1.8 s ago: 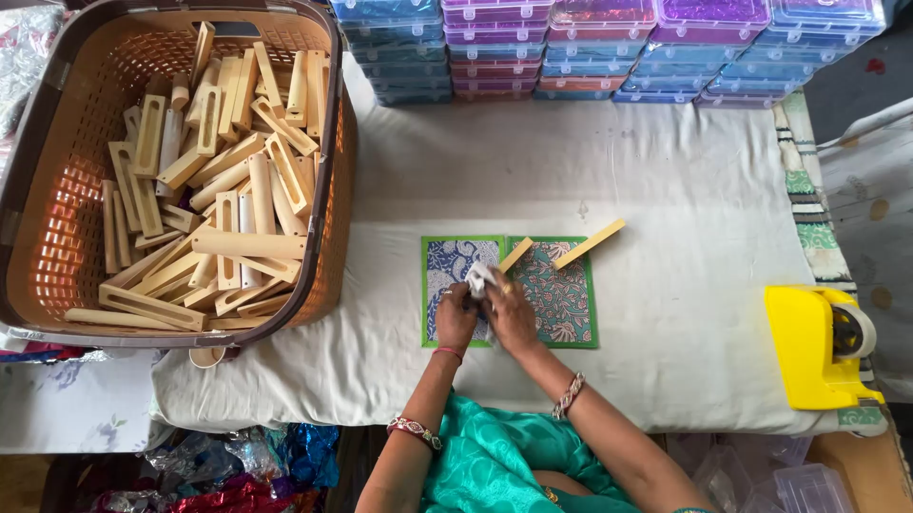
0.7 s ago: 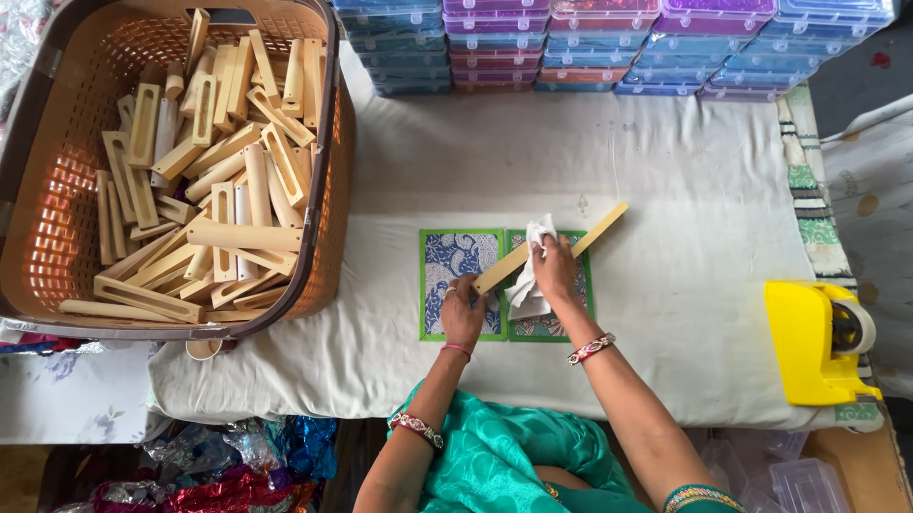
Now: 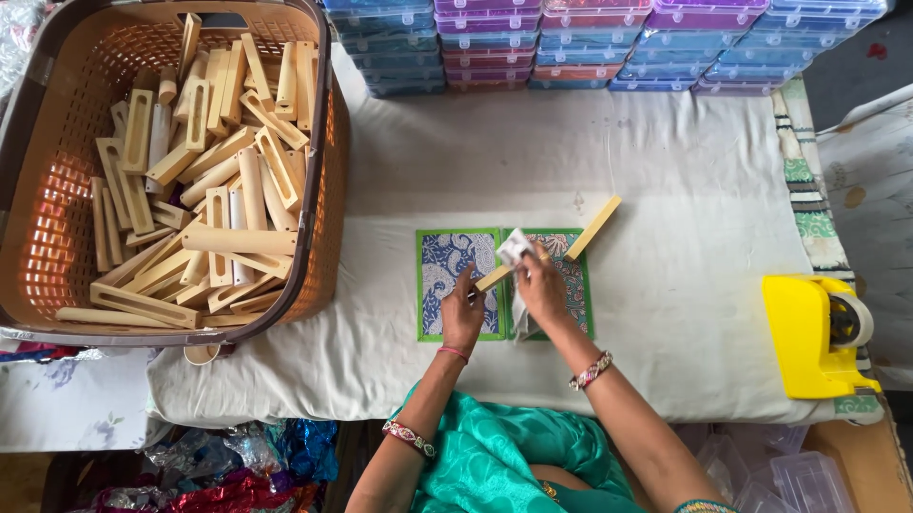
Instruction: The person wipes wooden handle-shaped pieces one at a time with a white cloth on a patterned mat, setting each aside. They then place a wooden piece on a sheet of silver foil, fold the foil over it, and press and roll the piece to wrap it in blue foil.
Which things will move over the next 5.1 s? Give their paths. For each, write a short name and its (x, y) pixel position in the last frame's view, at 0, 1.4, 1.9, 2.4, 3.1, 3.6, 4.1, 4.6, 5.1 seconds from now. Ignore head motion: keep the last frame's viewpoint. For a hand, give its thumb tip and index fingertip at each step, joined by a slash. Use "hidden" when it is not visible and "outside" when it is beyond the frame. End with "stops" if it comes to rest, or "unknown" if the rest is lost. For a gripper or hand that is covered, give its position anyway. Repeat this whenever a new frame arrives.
slotted wooden handle piece: (502, 272) (497, 268) (490, 268) (497, 232) (478, 201) stops
slotted wooden handle piece: (593, 228) (593, 228) (593, 228) (593, 228) (608, 225) (533, 261) (527, 267) (519, 260) (520, 262)
white wiping cloth: (516, 264) (504, 266) (499, 271) (565, 316) (588, 331) (583, 303) (560, 281) (551, 283) (520, 296)
left hand: (482, 290)/(471, 261) (477, 276)/(488, 304) (461, 276)/(478, 303) (471, 234)/(484, 270) (595, 273)/(576, 248) (500, 288)/(495, 277) (500, 295)/(495, 284) (500, 295)/(486, 268) (495, 296)/(490, 271)
right hand: (516, 265)/(517, 253) (502, 268)/(505, 259) (497, 277)/(497, 256) (575, 303)/(579, 290) (597, 311)/(609, 300) (590, 297)/(593, 272) (569, 263)/(567, 250) (557, 276)/(554, 252) (516, 281)/(513, 263)

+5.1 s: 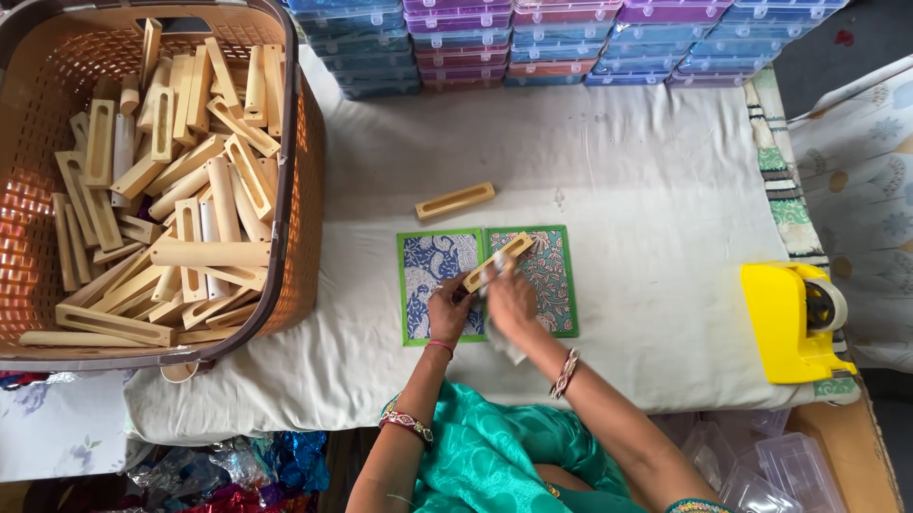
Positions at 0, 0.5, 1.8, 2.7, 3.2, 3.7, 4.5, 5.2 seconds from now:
slotted wooden handle piece: (498, 262) (498, 266) (502, 269) (490, 262) (488, 278) (477, 272) (473, 275) (486, 263)
white wiping cloth: (499, 296) (519, 263) (483, 272) (463, 278) (505, 256) (494, 248) (491, 267) (511, 253)
left hand: (475, 297)/(469, 273) (481, 299)/(474, 276) (472, 292)/(474, 281) (448, 275)/(465, 280) (469, 277)/(476, 301) (454, 279)/(464, 298) (482, 277)/(479, 268) (501, 266)/(496, 252)
right hand: (495, 281)/(491, 264) (510, 258)/(511, 253) (478, 289)/(477, 269) (475, 301)/(461, 276) (508, 261)/(501, 236) (500, 259)/(487, 234) (508, 278)/(497, 254) (519, 259)/(519, 240)

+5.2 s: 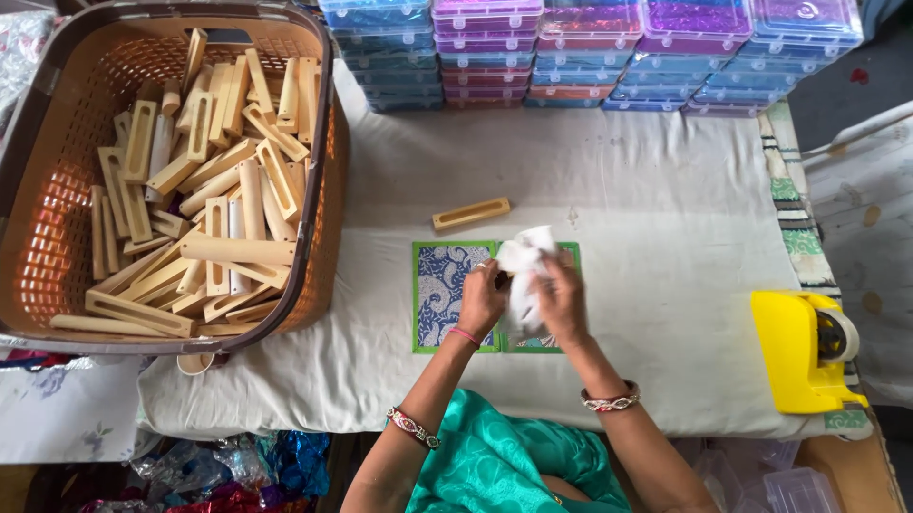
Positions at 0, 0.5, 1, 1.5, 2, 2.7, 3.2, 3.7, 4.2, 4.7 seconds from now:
slotted wooden handle piece: (501, 275) (493, 272) (479, 275) (495, 277) (506, 279) (512, 280) (511, 284) stops
white wiping cloth: (526, 266) (513, 278) (486, 291) (518, 308) (499, 303) (499, 300) (510, 291) (539, 305) (508, 289) (562, 305)
left hand: (515, 279)/(511, 265) (503, 280)/(496, 268) (446, 273)/(462, 280) (468, 280)/(478, 279) (489, 303)/(470, 268) (481, 312)/(480, 273) (484, 306)/(475, 270) (490, 308)/(484, 290) stops
right hand: (533, 273)/(535, 254) (520, 259)/(517, 264) (488, 288)/(491, 261) (529, 282)/(538, 269) (509, 307)/(506, 290) (508, 309)/(497, 293) (519, 299)/(508, 280) (552, 284)/(561, 274) (513, 301)/(515, 283) (575, 297)/(573, 279)

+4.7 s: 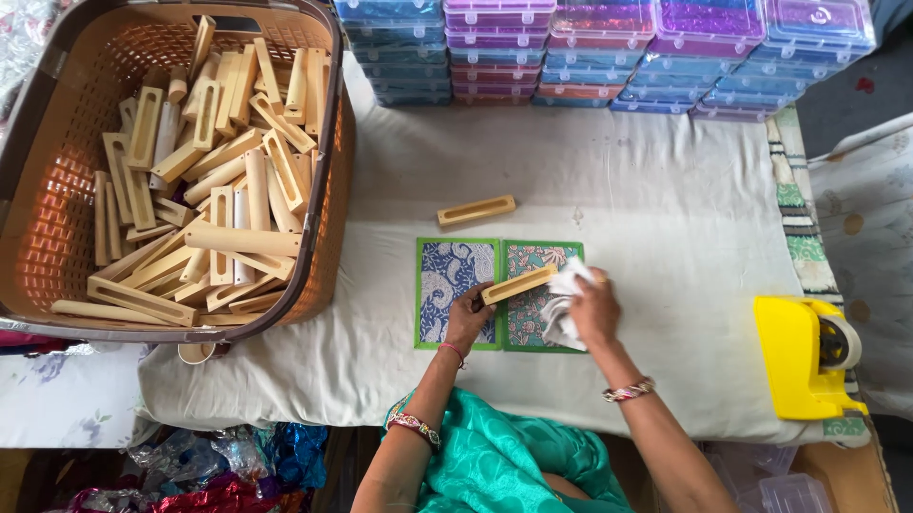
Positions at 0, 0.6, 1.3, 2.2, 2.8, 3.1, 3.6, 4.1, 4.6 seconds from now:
slotted wooden handle piece: (476, 211) (476, 211) (542, 218) (480, 262) (471, 265) (470, 264) (503, 258) (536, 255) (534, 233)
slotted wooden handle piece: (519, 284) (470, 267) (474, 268) (466, 271) (465, 272) (465, 272) (499, 265) (533, 262) (530, 240)
white wiping cloth: (565, 304) (655, 296) stops
left hand: (494, 307)/(493, 283) (449, 294)/(425, 265) (449, 302)/(433, 267) (438, 291)/(425, 267) stops
right hand: (577, 296)/(576, 278) (557, 243)/(562, 225) (559, 235)/(559, 218) (491, 271)/(485, 253) (485, 273)/(472, 251) (487, 274)/(472, 251) (514, 272)/(505, 249) (545, 272)/(543, 242) (539, 248)/(538, 223)

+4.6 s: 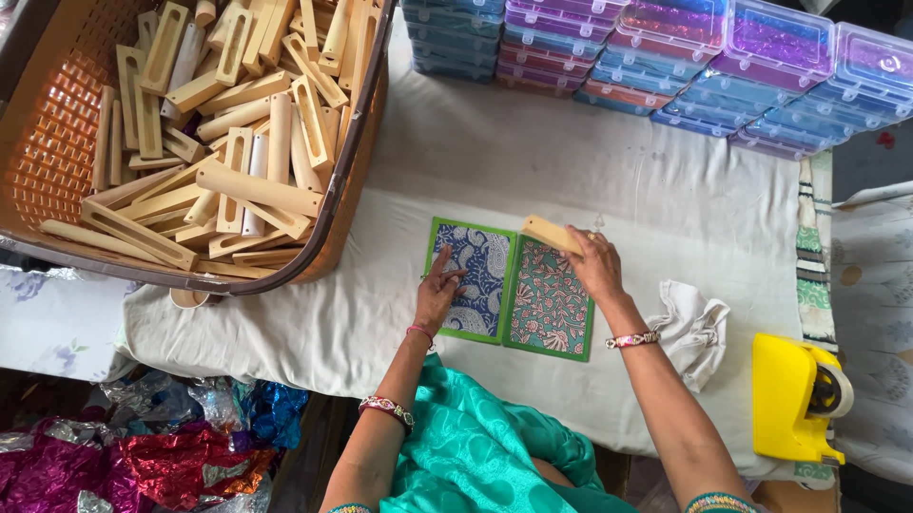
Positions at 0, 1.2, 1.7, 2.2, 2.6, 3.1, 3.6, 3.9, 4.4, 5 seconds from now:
slotted wooden handle piece: (558, 235) (547, 211) (559, 203) stops
slotted wooden handle piece: (553, 242) (544, 218) (556, 211) stops
silver and copper foil sheet: hidden hidden hidden hidden hidden hidden (232, 407) (200, 434) (161, 481) (409, 355)
crumpled blue foil: (277, 412) (277, 412) (277, 412) (277, 412) (247, 422) (188, 456) outside stops
left hand: (453, 279)/(445, 244) (450, 278)/(446, 245) (423, 306)/(425, 292) (288, 426)/(291, 420) (302, 396)/(272, 398) (310, 375)/(283, 373) (242, 404)/(230, 402) (181, 459)/(177, 451) outside/(156, 510) (347, 402)/(350, 386)
right hand: (561, 252)/(565, 227) (554, 229)/(552, 202) (515, 290)/(522, 266) (524, 288)/(528, 276) (525, 284)/(530, 272) (524, 283)/(527, 267) (526, 280)/(530, 269) (492, 285)/(495, 266) (361, 358)/(346, 339) (436, 332)/(419, 319)

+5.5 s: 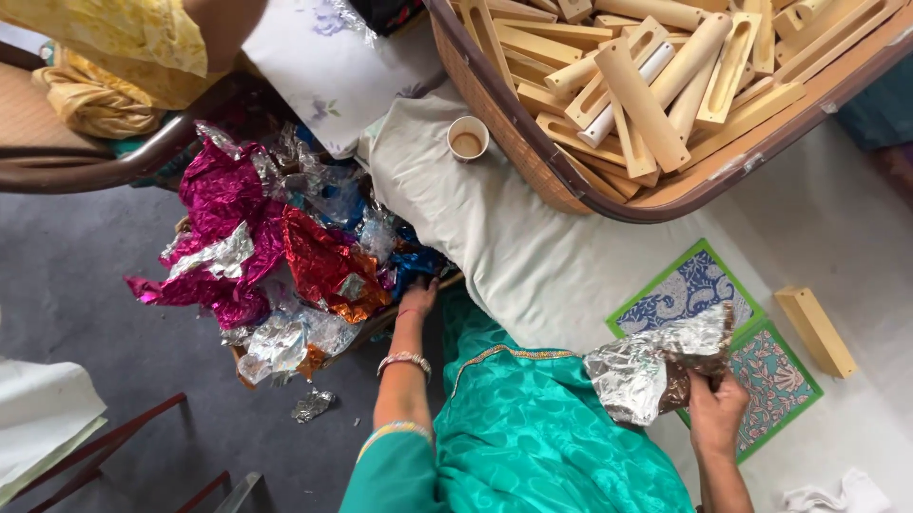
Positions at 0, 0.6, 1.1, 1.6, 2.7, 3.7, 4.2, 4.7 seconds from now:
slotted wooden handle piece: (823, 331) (823, 331) (823, 331) (823, 331) (823, 331) (823, 331) (823, 331) (801, 348)
slotted wooden handle piece: (809, 335) (809, 335) (809, 335) (809, 335) (809, 335) (809, 335) (809, 335) (788, 350)
silver and copper foil sheet: (658, 365) (668, 346) (712, 388) (736, 382) (721, 390) stops
left hand: (436, 276)/(425, 268) (447, 310)/(444, 304) (618, 348)/(607, 321) (681, 353)/(672, 338) (700, 374)/(726, 337) (708, 391)/(740, 356) (694, 408)/(735, 353) (695, 409)/(733, 353)
right hand: (691, 367)/(690, 360) (698, 360)/(700, 341) (752, 403)/(733, 373) (786, 415)/(808, 405) (722, 396)/(761, 384) (711, 375)/(758, 361) (792, 407)/(843, 404) (794, 367)/(823, 346)

